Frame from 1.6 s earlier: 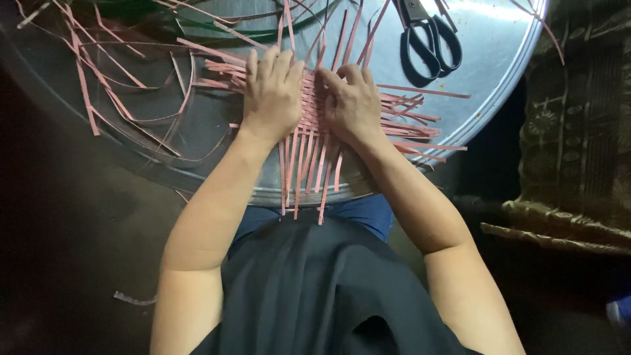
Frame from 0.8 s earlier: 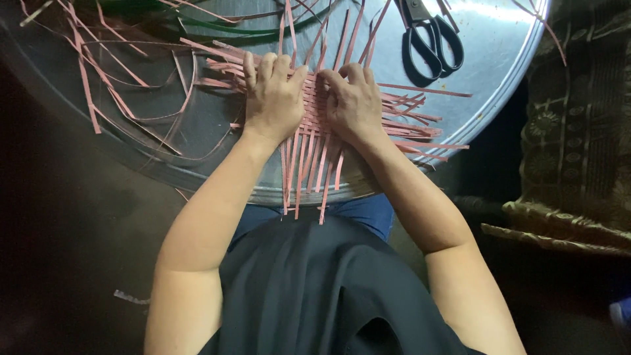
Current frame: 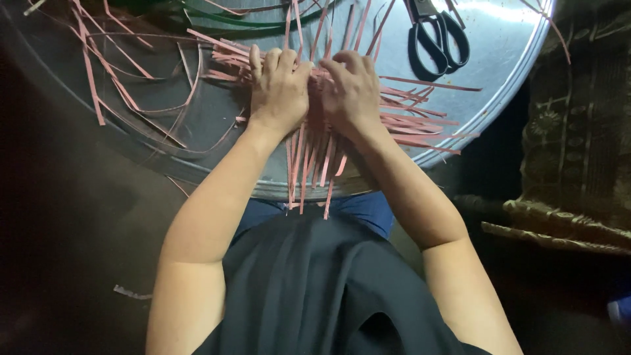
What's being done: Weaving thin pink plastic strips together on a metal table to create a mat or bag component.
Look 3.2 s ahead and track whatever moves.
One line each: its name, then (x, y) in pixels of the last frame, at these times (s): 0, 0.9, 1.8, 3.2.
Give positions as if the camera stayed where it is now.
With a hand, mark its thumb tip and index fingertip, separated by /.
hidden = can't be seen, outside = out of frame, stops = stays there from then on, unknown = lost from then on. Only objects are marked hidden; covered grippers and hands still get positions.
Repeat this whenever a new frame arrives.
woven pink strip mat: (315, 97) (312, 98) (324, 98) (334, 102)
left hand: (299, 78)/(306, 72) (293, 68)/(291, 63) (291, 68)/(289, 57) (336, 96)/(328, 64)
right hand: (328, 79)/(323, 62) (321, 84)/(314, 65) (402, 55)/(406, 39) (362, 82)/(359, 80)

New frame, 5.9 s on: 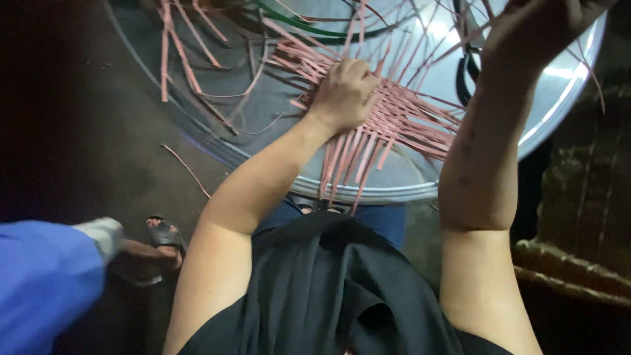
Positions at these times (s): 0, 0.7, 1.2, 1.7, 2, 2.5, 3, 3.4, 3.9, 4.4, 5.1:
thin pink plastic strip: (473, 35) (594, 78) (466, 123) (475, 113) (472, 100) (469, 104) (469, 104) (459, 98) (454, 93) (450, 88) (449, 89)
left hand: (379, 93)/(374, 88) (375, 96)/(375, 91) (375, 98)/(372, 88) (409, 98)/(415, 80) (408, 98)/(407, 81) (409, 100)/(411, 78) (410, 100)/(410, 80) (407, 86)/(408, 67) (390, 79)/(399, 72) (376, 68)/(385, 63) (373, 49)/(387, 47)
right hand: outside (588, 83)/(591, 82) (452, 114)/(446, 107) (469, 105)/(457, 97) (456, 90)/(453, 90) (452, 89)/(441, 87) (454, 91)/(440, 88) (450, 84)/(431, 80) (436, 80)/(425, 78) (428, 76)/(424, 75) (439, 84)/(421, 76)

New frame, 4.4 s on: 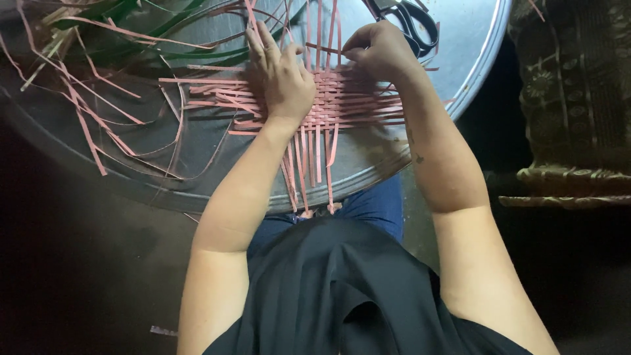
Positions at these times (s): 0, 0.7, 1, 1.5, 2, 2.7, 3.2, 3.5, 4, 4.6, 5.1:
woven pink strip mat: (307, 100) (308, 99) (305, 101) (303, 101) (303, 100) (303, 102) (298, 103) (297, 103) (297, 101) (290, 102) (290, 102)
thin pink plastic strip: (373, 57) (372, 58) (371, 60) (371, 59) (369, 59) (358, 59) (349, 64) (348, 64) (344, 61) (337, 61) (336, 61)
left hand: (296, 64)/(302, 56) (283, 48)/(298, 40) (286, 59)/(302, 56) (294, 56)/(282, 50) (293, 58)/(289, 64) (291, 57)/(287, 67) (288, 56)/(286, 69) (285, 56)/(286, 69) (284, 66)/(289, 64) (273, 54)/(276, 51) (276, 60)/(277, 56)
right hand: (346, 53)/(343, 54) (361, 57)/(341, 55) (351, 58)/(346, 53) (346, 56)/(346, 52) (345, 56)/(345, 51) (317, 46)/(318, 47) (315, 46)/(310, 49) (315, 48)/(310, 50) (305, 45)/(301, 46) (304, 45)/(299, 48) (308, 49)/(298, 55)

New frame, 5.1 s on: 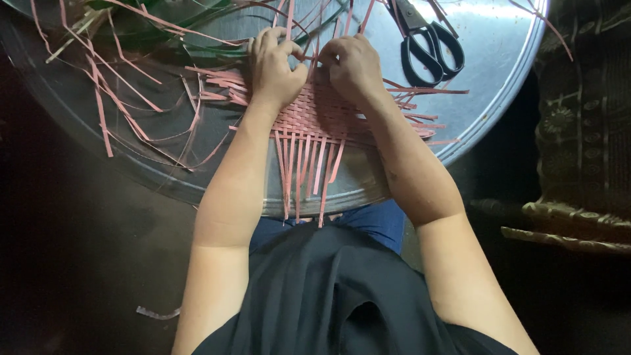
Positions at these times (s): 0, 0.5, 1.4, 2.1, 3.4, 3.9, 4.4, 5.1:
woven pink strip mat: (312, 107) (312, 107) (312, 107) (312, 107) (312, 107) (302, 116) (303, 122) (302, 123)
thin pink plastic strip: (359, 73) (356, 71) (351, 72) (335, 71) (332, 74) (330, 75) (315, 75) (290, 71)
left hand: (299, 64)/(300, 61) (295, 61)/(300, 56) (290, 48)/(288, 53) (264, 53)/(265, 57) (279, 54)/(287, 54) (266, 61)/(279, 63) (236, 65)/(250, 70) (200, 65)/(211, 70)
right hand: (332, 58)/(322, 62) (326, 65)/(321, 58) (313, 69)/(313, 53) (294, 71)/(288, 57) (296, 62)/(294, 65) (294, 77)/(291, 57) (287, 82)/(293, 57) (287, 81)/(293, 57)

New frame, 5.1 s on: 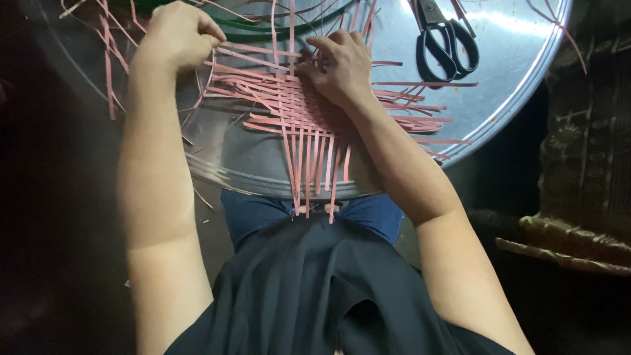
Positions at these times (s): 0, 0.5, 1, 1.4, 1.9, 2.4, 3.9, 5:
woven pink strip mat: (312, 105) (316, 102) (321, 107) (322, 107) (322, 106) (322, 108) (328, 111) (329, 112)
thin pink plastic strip: (304, 55) (308, 60) (307, 65) (312, 72) (312, 73) (311, 74) hidden hidden
left hand: (214, 39)/(225, 45) (303, 83)/(305, 57) (313, 81)/(308, 51) (317, 86)/(305, 73) (321, 85)/(304, 79) (312, 82)/(303, 82) (327, 91)/(334, 87) (333, 96)/(328, 90)
right hand: (299, 64)/(308, 41) (317, 60)/(310, 37) (331, 88)/(345, 58) (329, 90)/(340, 69) (333, 82)/(336, 69) (326, 88)/(328, 74) (339, 109)/(363, 79) (337, 109)/(356, 87)

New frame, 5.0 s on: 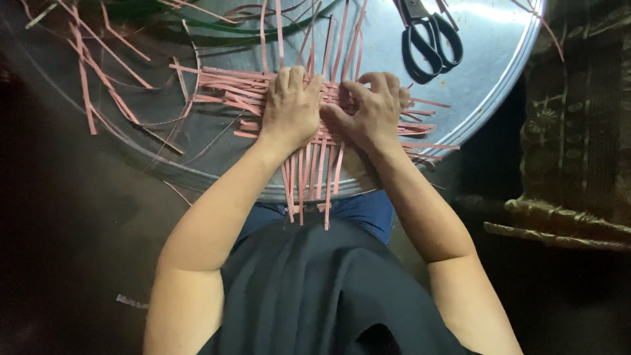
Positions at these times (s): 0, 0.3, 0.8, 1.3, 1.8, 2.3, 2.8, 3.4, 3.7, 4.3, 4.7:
woven pink strip mat: (317, 110) (317, 107) (322, 102) (317, 97) (317, 97) (317, 97) (317, 97) (317, 97) (317, 97) (324, 104) (320, 105)
thin pink plastic strip: (84, 79) (84, 79) (84, 79) (84, 79) (84, 88) (185, 82) (281, 76) (426, 65) (417, 79) (427, 82) (418, 81)
left hand: (322, 95)/(317, 89) (315, 91)/(315, 72) (310, 88)/(310, 78) (113, 73)/(92, 67) (80, 61)/(94, 75) (188, 34)/(183, 18) (223, 48)/(261, 26) (336, 48)/(362, 30) (357, 74)/(355, 71) (345, 62)/(354, 65) (343, 63)/(348, 51)
right hand: (327, 108)/(344, 85) (326, 113)/(353, 69) (330, 121)/(357, 72) (346, 111)/(375, 66) (348, 106)/(374, 68) (346, 110)/(372, 72) (351, 117)/(372, 89) (425, 69)/(425, 57) (422, 86)/(414, 77) (432, 86)/(426, 80) (411, 82)/(405, 78)

